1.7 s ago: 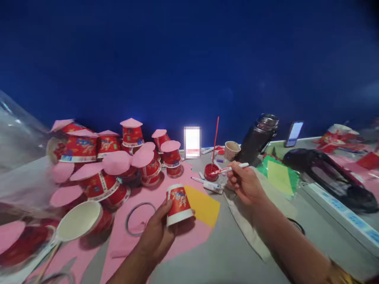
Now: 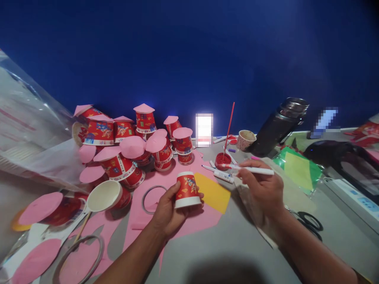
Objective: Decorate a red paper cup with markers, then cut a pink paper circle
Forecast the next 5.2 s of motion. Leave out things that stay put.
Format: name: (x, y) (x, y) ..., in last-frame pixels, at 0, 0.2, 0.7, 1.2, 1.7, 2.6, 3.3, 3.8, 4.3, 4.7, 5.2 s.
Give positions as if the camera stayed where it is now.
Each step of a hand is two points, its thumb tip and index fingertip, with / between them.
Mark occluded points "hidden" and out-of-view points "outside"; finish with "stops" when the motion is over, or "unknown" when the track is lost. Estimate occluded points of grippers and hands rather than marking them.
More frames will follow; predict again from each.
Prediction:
white marker with red tip: (249, 170) (260, 158) (241, 162) (238, 163) (243, 166) stops
white marker with blue tip: (211, 169) (211, 169) (211, 169) (211, 169) (211, 169) (217, 174) (215, 191) (228, 176) (240, 184) (240, 188) (245, 192)
left hand: (182, 182)/(195, 185) (182, 181)/(194, 184) (183, 183)/(191, 180) (185, 183)/(193, 180) (184, 184)/(192, 181) (196, 192)/(186, 174) unknown
right hand: (238, 168)/(238, 167) (253, 157)/(252, 157) (245, 167)/(240, 163) (243, 168)/(241, 162) (224, 172)/(225, 178) (219, 179)/(225, 178) (219, 199)/(223, 201) (234, 179)/(232, 179) (243, 175)/(239, 175) (242, 176)/(237, 179) (241, 173)/(238, 185)

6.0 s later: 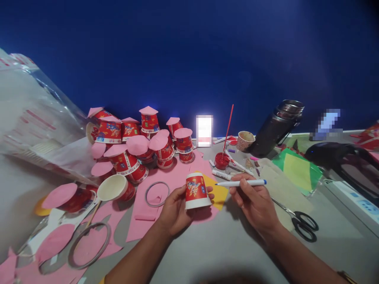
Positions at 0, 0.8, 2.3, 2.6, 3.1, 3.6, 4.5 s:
white marker with blue tip: (241, 183) (237, 203) (231, 210) (231, 210) (234, 205) (232, 206) (231, 207)
left hand: (189, 184)/(203, 184) (196, 185)/(201, 180) (200, 188)/(204, 181) stops
right hand: (240, 179)/(232, 181) (226, 202)/(225, 202) (222, 210)/(219, 211) (222, 211)/(219, 212) (223, 204)/(222, 206) stops

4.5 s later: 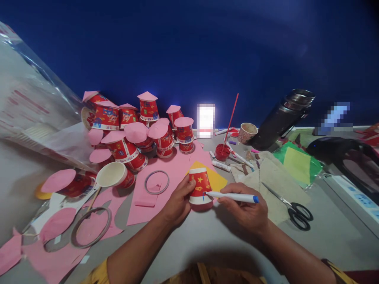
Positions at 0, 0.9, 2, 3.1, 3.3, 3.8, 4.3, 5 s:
white marker with blue tip: (231, 196) (234, 194) (235, 193) stops
right hand: (221, 194)/(220, 197) (222, 191)/(222, 195) (222, 190)/(222, 195) (224, 190)/(224, 194) stops

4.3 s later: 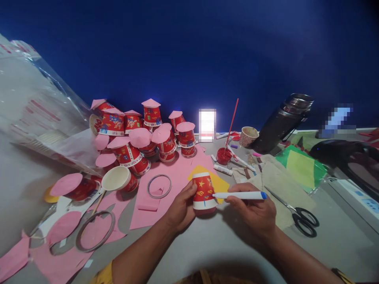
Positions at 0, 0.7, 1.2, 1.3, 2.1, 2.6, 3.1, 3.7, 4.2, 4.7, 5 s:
right hand: (228, 192)/(228, 196) (227, 191)/(228, 198) (228, 196)/(228, 204) (228, 197)/(228, 206) (228, 196)/(226, 200) (228, 194)/(226, 199) (229, 193)/(227, 199) (230, 194)/(228, 201) (229, 194)/(227, 200) (229, 194)/(228, 200) (227, 196)/(225, 202)

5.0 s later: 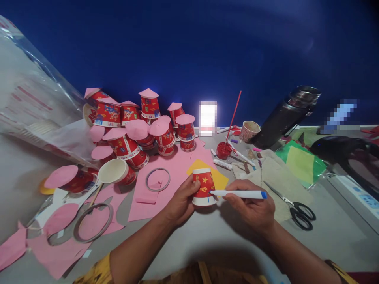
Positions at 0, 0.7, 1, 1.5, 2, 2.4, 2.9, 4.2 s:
red paper cup: (204, 187) (203, 187) (204, 187) (204, 187) (204, 188) (204, 187) (204, 186) (203, 179)
white marker with blue tip: (238, 193) (238, 195) (237, 193) (243, 191) (241, 191) (241, 191) (241, 192) (251, 178)
left hand: (202, 180)/(208, 173) (203, 180)/(208, 173) (204, 181)/(209, 174) (201, 179)/(206, 172) (201, 180)/(206, 172) (200, 179)/(206, 173) (201, 179)/(207, 174) (199, 170)/(205, 167)
right hand: (227, 191)/(225, 197) (227, 191)/(225, 199) (227, 190)/(225, 196) (231, 187)/(230, 195) (230, 187)/(227, 196) (232, 186)/(229, 193) (232, 188)/(230, 196) (243, 170)/(242, 177)

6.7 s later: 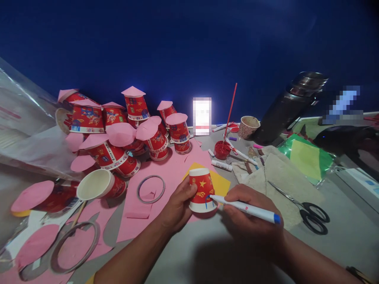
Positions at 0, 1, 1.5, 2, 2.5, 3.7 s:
right hand: (226, 201)/(224, 205) (229, 202)/(227, 206) (232, 198)/(230, 203) (229, 204)/(228, 208) (226, 209)/(224, 215) (230, 205)/(227, 211)

